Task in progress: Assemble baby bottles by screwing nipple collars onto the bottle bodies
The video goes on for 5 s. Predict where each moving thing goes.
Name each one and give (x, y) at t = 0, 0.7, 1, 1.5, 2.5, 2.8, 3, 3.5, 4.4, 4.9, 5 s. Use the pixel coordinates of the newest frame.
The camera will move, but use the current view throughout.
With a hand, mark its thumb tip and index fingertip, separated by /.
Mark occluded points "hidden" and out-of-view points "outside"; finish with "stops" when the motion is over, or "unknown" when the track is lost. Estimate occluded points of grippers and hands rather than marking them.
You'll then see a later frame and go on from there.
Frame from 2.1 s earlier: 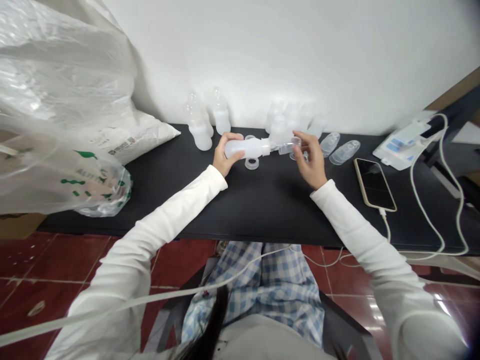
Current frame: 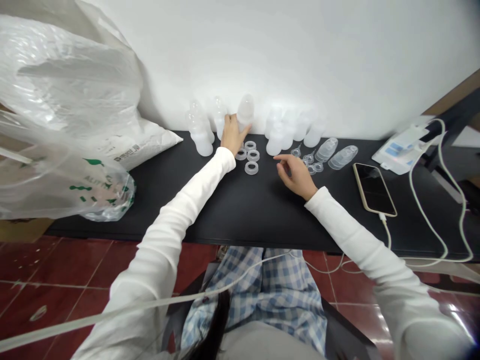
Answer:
frosted baby bottle: (243, 119) (239, 123) (239, 130) stops
collar with nipple: (246, 107) (239, 112) stops
clear dome cap: (247, 101) (239, 106) stops
translucent collar ring: hidden hidden (229, 150) (225, 156) (271, 161) (276, 163) (279, 169) (275, 167) (272, 169) stops
clear silicone nipple: hidden hidden hidden (292, 161) (279, 161) (278, 167) (279, 172) (275, 170) (272, 172) stops
left hand: (252, 127)/(241, 121) (246, 132)/(236, 122) (234, 143)/(231, 132) (230, 158)/(225, 154) (272, 157)/(266, 159) (274, 161)/(269, 164) (276, 163)/(272, 166) (279, 170)/(269, 165) (274, 166)/(267, 166) stops
right hand: (277, 166)/(273, 160) (294, 159)/(293, 154) (292, 161)/(292, 158) (290, 164)/(294, 156) (276, 163)/(285, 159) (276, 161)/(280, 161) (277, 160)/(282, 160) (276, 164)/(274, 165) (272, 166)/(272, 168) stops

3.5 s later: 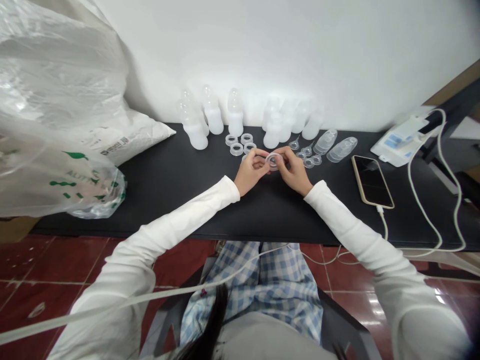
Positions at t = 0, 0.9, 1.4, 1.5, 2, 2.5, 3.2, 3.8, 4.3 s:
frosted baby bottle: (235, 122) (235, 122) (235, 122) (235, 122) (235, 122) (235, 122) (235, 122) (229, 110) (230, 115)
translucent collar ring: (273, 160) (270, 162) (269, 162) (269, 161) (269, 159) (270, 157) (276, 156) (280, 152) (289, 141)
clear silicone nipple: (273, 163) (270, 165) (269, 165) (269, 164) (270, 162) (270, 160) (282, 153) (287, 151) (297, 144)
left hand: (277, 163)/(267, 158) (272, 160)/(265, 159) (269, 161)/(265, 158) (270, 162)/(265, 157) (268, 163)/(265, 157) (270, 162)/(265, 155) (265, 154)/(272, 146) (241, 130)/(246, 131) (275, 142)/(270, 127)
right hand: (274, 157)/(272, 158) (270, 159)/(270, 162) (268, 160)/(269, 161) (269, 160)/(269, 159) (268, 160)/(269, 159) (268, 162)/(269, 157) (284, 147)/(277, 154) (287, 145)/(284, 150) (288, 146)/(297, 137)

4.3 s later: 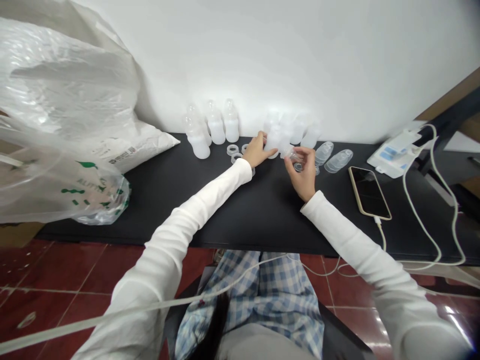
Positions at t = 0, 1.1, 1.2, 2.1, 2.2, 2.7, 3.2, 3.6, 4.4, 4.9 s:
frosted baby bottle: (272, 144) (244, 168) (244, 168) (248, 171) (251, 173) (249, 169) (257, 173) (252, 172) (248, 143) (251, 126)
translucent collar ring: (287, 152) (261, 170) (261, 171) (269, 173) (271, 174) (268, 173) (277, 174) (272, 172) (264, 143) (251, 116)
clear silicone nipple: (294, 155) (267, 172) (267, 173) (275, 174) (275, 174) (276, 175) (278, 175) (279, 175) (270, 143) (252, 109)
left hand: (274, 152)/(269, 138) (240, 152)/(240, 161) (239, 152)/(240, 161) (253, 175)/(248, 159) (255, 182)/(251, 163) (251, 161)/(249, 160) (258, 183)/(263, 169) (257, 178)/(255, 163) (249, 151)/(246, 135) (254, 133)/(248, 125)
right hand: (286, 157)/(294, 148) (269, 178)/(265, 176) (268, 180)/(265, 174) (276, 166)/(277, 158) (278, 163)/(277, 160) (265, 179)/(270, 168) (280, 161)/(277, 180) (268, 180)/(271, 165) (277, 165)/(278, 153) (286, 161)/(284, 153)

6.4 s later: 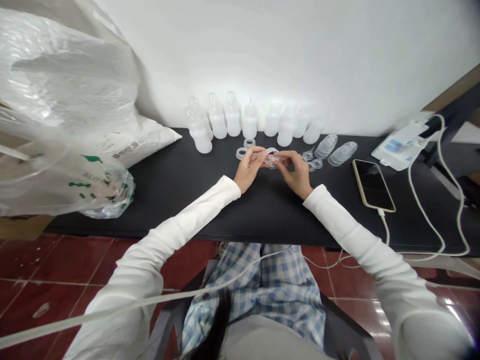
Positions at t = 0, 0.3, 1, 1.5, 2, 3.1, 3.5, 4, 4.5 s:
translucent collar ring: (271, 156) (277, 157) (272, 164) stops
left hand: (267, 151)/(265, 153) (277, 160)/(270, 156) (277, 160)/(268, 162) (277, 168)/(269, 161) (274, 166)/(268, 161) stops
right hand: (273, 161)/(272, 157) (276, 156)/(282, 158) (271, 161)/(273, 163) stops

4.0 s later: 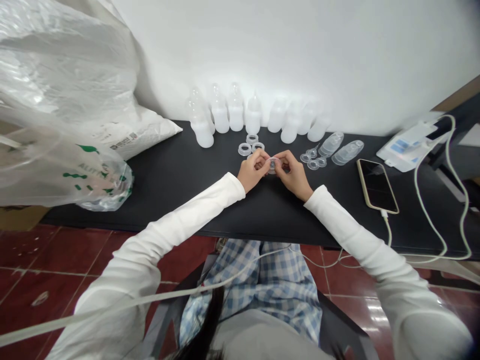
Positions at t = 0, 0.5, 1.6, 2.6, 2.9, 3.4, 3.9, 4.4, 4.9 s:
frosted baby bottle: (276, 118) (276, 118) (276, 118) (269, 149) (259, 155) (252, 168) (257, 164) (256, 162) (261, 162)
translucent collar ring: (273, 163) (273, 162) (283, 156) (295, 144) (278, 154) (273, 164) (276, 164) (273, 163) (278, 166)
clear silicone nipple: (273, 167) (273, 167) (290, 155) (302, 145) (285, 154) (280, 163) (284, 165) (283, 165) (280, 155)
left hand: (275, 161)/(268, 162) (275, 162)/(269, 160) (271, 152)/(274, 139) (268, 155)/(271, 135) (262, 163)/(268, 143) (257, 164)/(261, 163) (260, 172)/(267, 154) (259, 171)/(267, 153) (256, 164)/(269, 161)
right hand: (272, 161)/(273, 162) (274, 161)/(274, 159) (287, 150)/(288, 153) (300, 146)/(302, 139) (285, 157)/(284, 156) (283, 172)/(272, 174) (282, 160)/(277, 167) (273, 172)/(272, 159) (277, 162)/(280, 173)

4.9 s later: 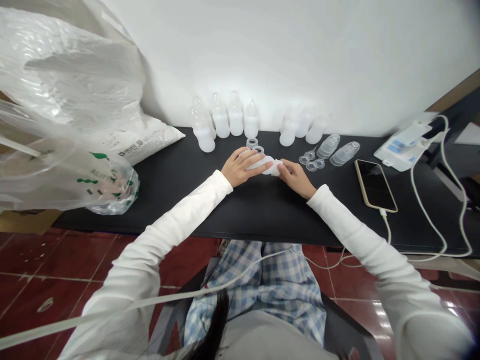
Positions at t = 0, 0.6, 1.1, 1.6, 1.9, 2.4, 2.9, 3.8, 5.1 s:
frosted baby bottle: (261, 165) (252, 155) (252, 155) (251, 165) (247, 178) (258, 167) (258, 166) (228, 127) (229, 129)
translucent collar ring: (277, 168) (267, 149) (267, 152) (268, 164) (266, 177) (274, 167) (273, 167) (226, 115) (227, 115)
clear silicone nipple: (280, 157) (276, 145) (275, 152) (276, 164) (276, 177) hidden hidden (225, 107) (227, 107)
clear dome cap: (325, 149) (329, 145) (286, 152) (275, 164) (278, 177) (282, 168) (281, 167) (225, 106) (227, 106)
clear silicone nipple: hidden hidden hidden hidden hidden hidden (303, 160) hidden (283, 158)
left hand: (256, 166)/(269, 164) (259, 163)/(254, 142) (257, 163)/(258, 144) (259, 170)/(260, 156) (259, 168)/(258, 177) (266, 179)/(269, 158) (266, 177)/(267, 156) (238, 133)/(223, 124) (245, 142)/(244, 145)
right hand: (276, 164)/(280, 175) (326, 139)/(334, 136) (286, 159)/(285, 144) (275, 172)/(273, 162) (269, 181)/(273, 171) (276, 154)/(285, 167) (276, 154)/(280, 164) (296, 159)/(297, 157) (283, 160)/(278, 161)

